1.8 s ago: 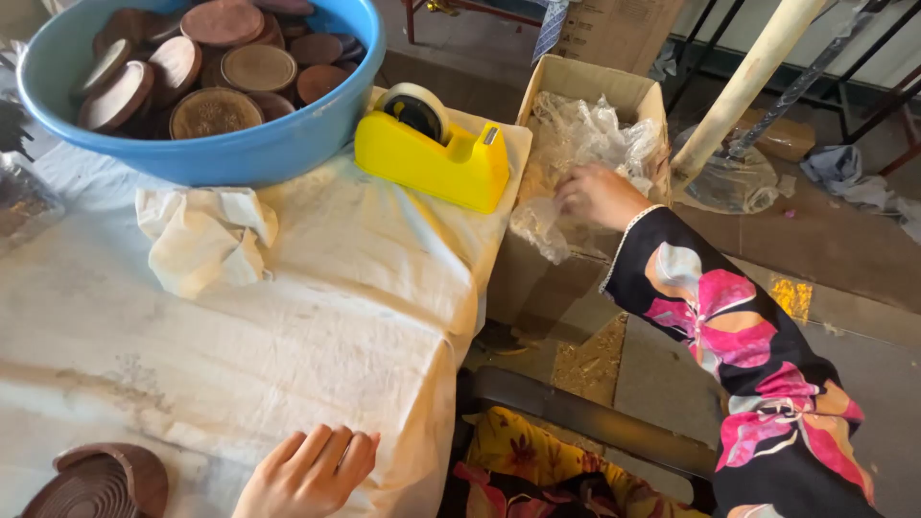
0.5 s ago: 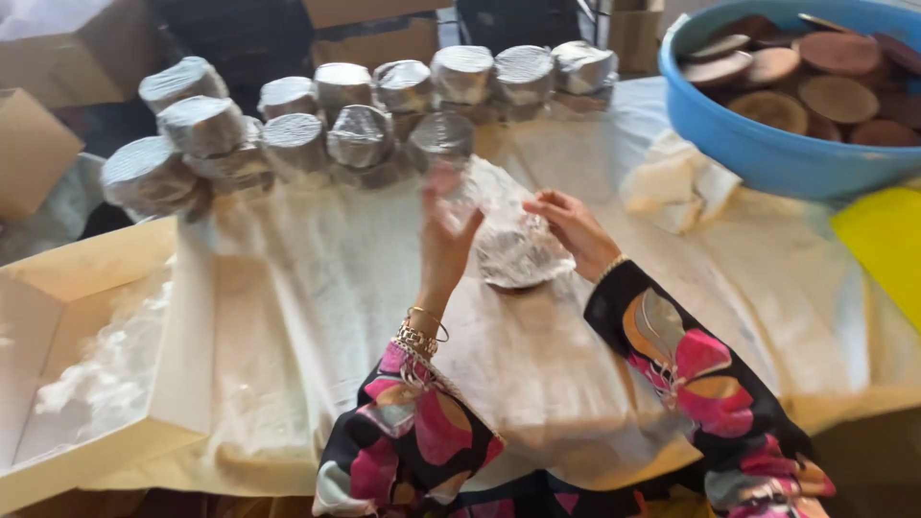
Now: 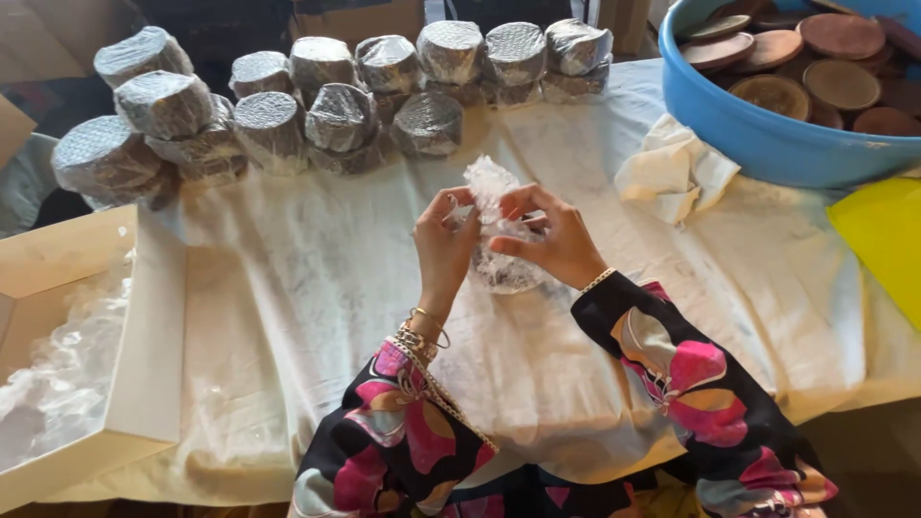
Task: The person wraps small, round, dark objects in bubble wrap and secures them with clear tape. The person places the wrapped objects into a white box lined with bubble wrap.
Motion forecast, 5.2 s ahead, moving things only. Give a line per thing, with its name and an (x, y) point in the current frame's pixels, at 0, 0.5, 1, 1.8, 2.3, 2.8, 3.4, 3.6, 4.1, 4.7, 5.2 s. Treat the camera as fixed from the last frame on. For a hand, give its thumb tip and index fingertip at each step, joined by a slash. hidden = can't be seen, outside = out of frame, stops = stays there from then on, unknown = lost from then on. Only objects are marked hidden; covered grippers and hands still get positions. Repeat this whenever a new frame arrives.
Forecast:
clear bubble wrap sheet: (499, 219) (515, 198) (539, 246) (508, 243) (496, 229) (523, 260) (529, 234) (521, 242) (518, 271) (525, 270) (528, 269)
left hand: (477, 208)/(471, 197) (437, 192)/(423, 168) (546, 253)/(513, 202) (430, 183)/(431, 174) (432, 187)/(409, 185) (513, 250)/(509, 187) (477, 211)/(462, 191) (464, 205)/(458, 194) (484, 216)/(479, 198) (494, 231)/(478, 211) (498, 226)/(475, 219)
right hand: (492, 243)/(504, 207) (588, 173)/(588, 160) (551, 200)/(549, 182) (572, 178)/(560, 181) (578, 179)/(563, 175) (534, 213)/(539, 158) (579, 173)/(599, 159) (567, 191)/(578, 172) (517, 230)/(514, 195) (535, 207)/(537, 200) (540, 200)/(541, 191)

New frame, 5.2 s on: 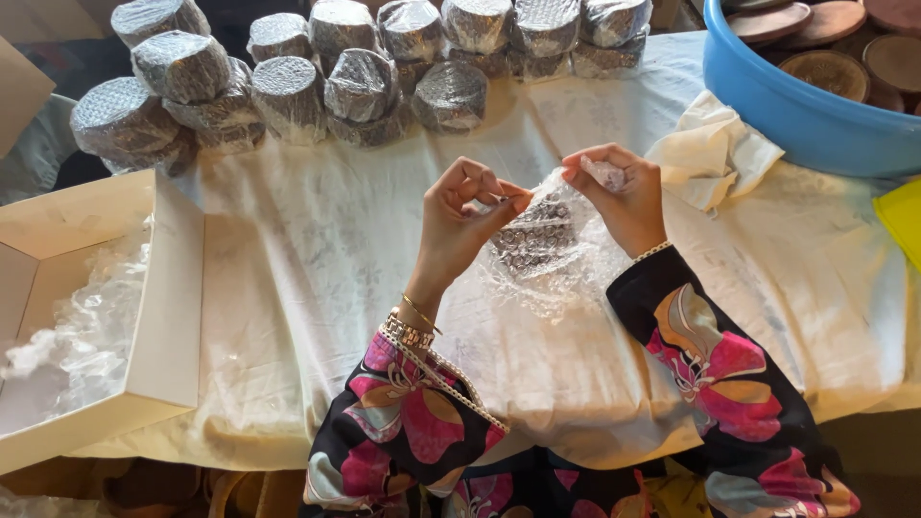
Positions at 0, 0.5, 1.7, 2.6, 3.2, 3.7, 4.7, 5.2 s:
clear bubble wrap sheet: (550, 245) (544, 238) (531, 257) (529, 265) (533, 266) (537, 267) (541, 258) (526, 246)
left hand: (520, 198)/(496, 190) (509, 187)/(490, 177) (516, 199)/(490, 193) (508, 194)/(488, 179) (518, 197)/(487, 195) (515, 198)/(483, 186) (518, 195)/(486, 189) (484, 179)/(463, 172)
right hand: (566, 171)/(567, 161) (554, 180)/(558, 166) (544, 187)/(540, 181) (562, 177)/(530, 183) (542, 198)/(540, 197) (550, 187)/(546, 185) (555, 175)/(558, 176) (557, 171)/(554, 173)

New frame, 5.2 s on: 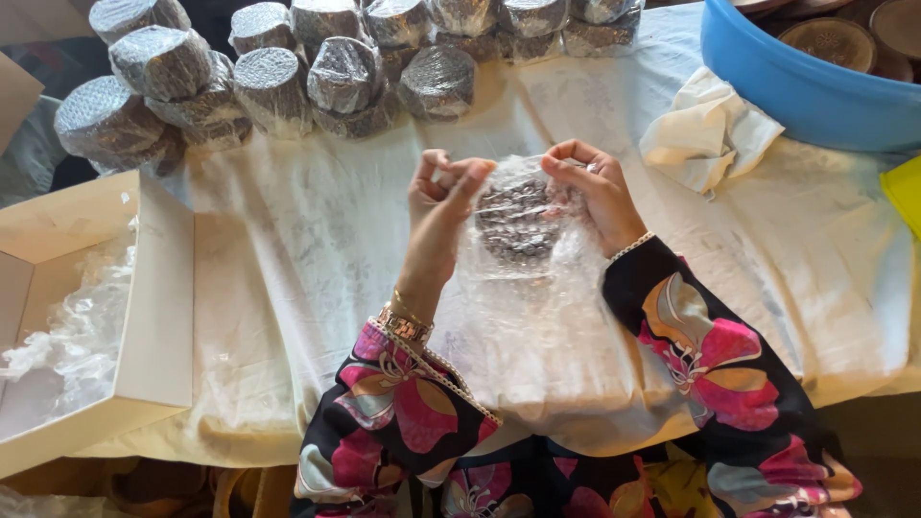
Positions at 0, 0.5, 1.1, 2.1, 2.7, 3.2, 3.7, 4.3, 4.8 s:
clear bubble wrap sheet: (521, 237) (523, 256) (532, 254) (514, 265) (518, 263) (509, 257) (527, 234) (504, 203) (507, 227)
left hand: (474, 170)/(452, 163) (498, 184)/(477, 171) (527, 205)/(504, 176) (513, 188)/(507, 185) (489, 177)/(493, 179) (432, 152)/(436, 159) (499, 182)/(487, 157) (422, 144)/(436, 146) (461, 196)/(456, 171)
right hand: (550, 159)/(547, 161) (515, 203)/(517, 181) (542, 165)/(553, 162) (524, 189)/(533, 182) (514, 199)/(522, 190) (510, 207)/(514, 200) (546, 160)/(552, 157) (595, 133)/(588, 121) (572, 138)/(569, 141)

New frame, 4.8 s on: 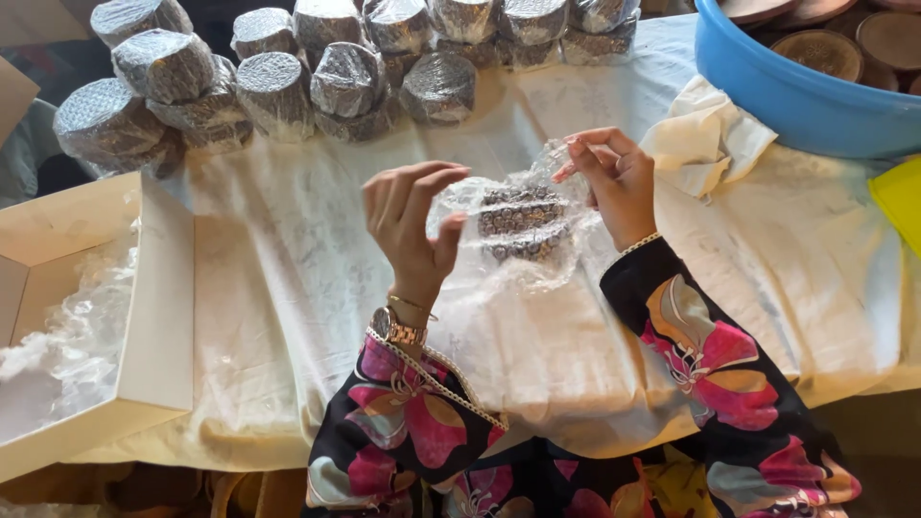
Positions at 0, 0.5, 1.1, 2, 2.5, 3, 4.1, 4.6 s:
clear bubble wrap sheet: (511, 230) (503, 246) (510, 246) (499, 216) (499, 210) (473, 187) (459, 243) (455, 251)
left hand: (469, 199)/(463, 175) (507, 190)/(500, 183) (495, 201)/(507, 186) (440, 158)/(434, 166) (442, 152)/(431, 144) (511, 203)/(493, 187) (477, 167)/(463, 169) (469, 167)/(455, 165)
right hand: (574, 144)/(571, 146) (534, 194)/(531, 174) (544, 167)/(544, 167) (561, 151)/(557, 147) (566, 163)/(568, 154) (543, 174)/(560, 159) (534, 192)/(556, 166) (560, 150)/(558, 136)

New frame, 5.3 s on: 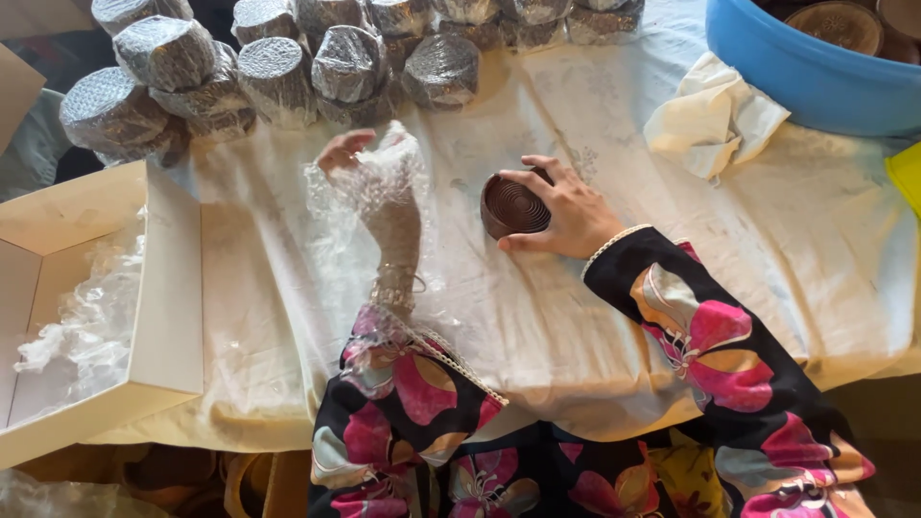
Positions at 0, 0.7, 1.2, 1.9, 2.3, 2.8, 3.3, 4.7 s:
clear bubble wrap sheet: (381, 237) (460, 244) (495, 220) (510, 231) (510, 231) (510, 231) (509, 233) (514, 240)
round dark wooden coaster set: (518, 206) (587, 144) (564, 160) (552, 168) (512, 151) (538, 218) (523, 219) (523, 219)
left hand: (393, 135)/(375, 123) (531, 200)/(528, 198) (569, 247)/(538, 175) (528, 201)/(546, 174) (511, 168)/(487, 153) (529, 203)/(523, 205) (514, 211)/(474, 184) (476, 165)/(463, 175)
right hand: (503, 250)/(506, 174) (554, 176)/(574, 133) (531, 213)/(537, 157) (533, 217)/(545, 125) (591, 126)/(565, 125) (590, 134)/(559, 136) (537, 194)/(537, 165) (528, 186)/(526, 153)

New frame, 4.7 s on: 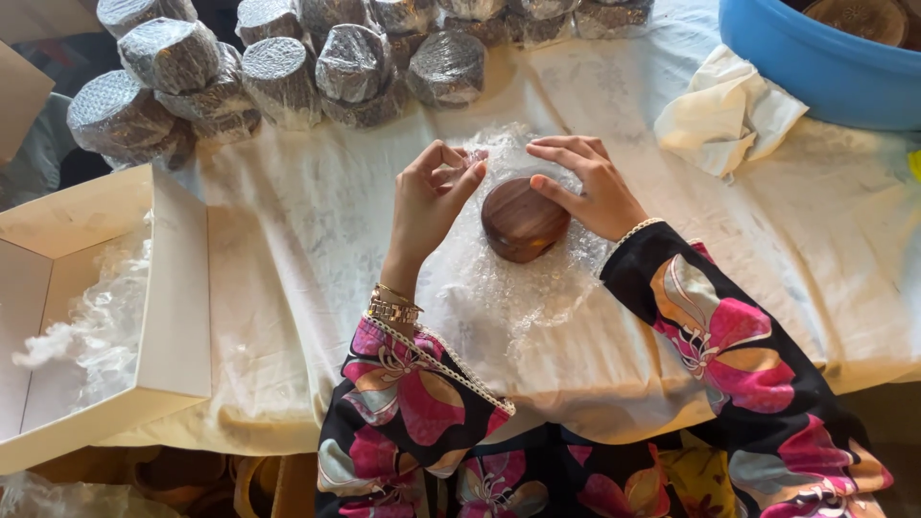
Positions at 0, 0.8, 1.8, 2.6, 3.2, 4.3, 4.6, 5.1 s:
clear bubble wrap sheet: (518, 242) (525, 236) (520, 233) (515, 236) (504, 240) (493, 217) (483, 224) (489, 224)
left hand: (479, 162)/(466, 172) (542, 217)/(546, 190) (552, 236)/(535, 161) (554, 248)/(535, 194) (565, 322)/(563, 300) (496, 199)/(486, 190) (464, 203)/(454, 204) (460, 255)/(451, 235)
right hand: (534, 183)/(532, 148) (555, 193)/(537, 132) (571, 190)/(562, 180) (539, 204)/(516, 173) (541, 222)/(520, 201) (530, 218)/(530, 204) (531, 212)/(515, 184) (532, 211)/(516, 183)

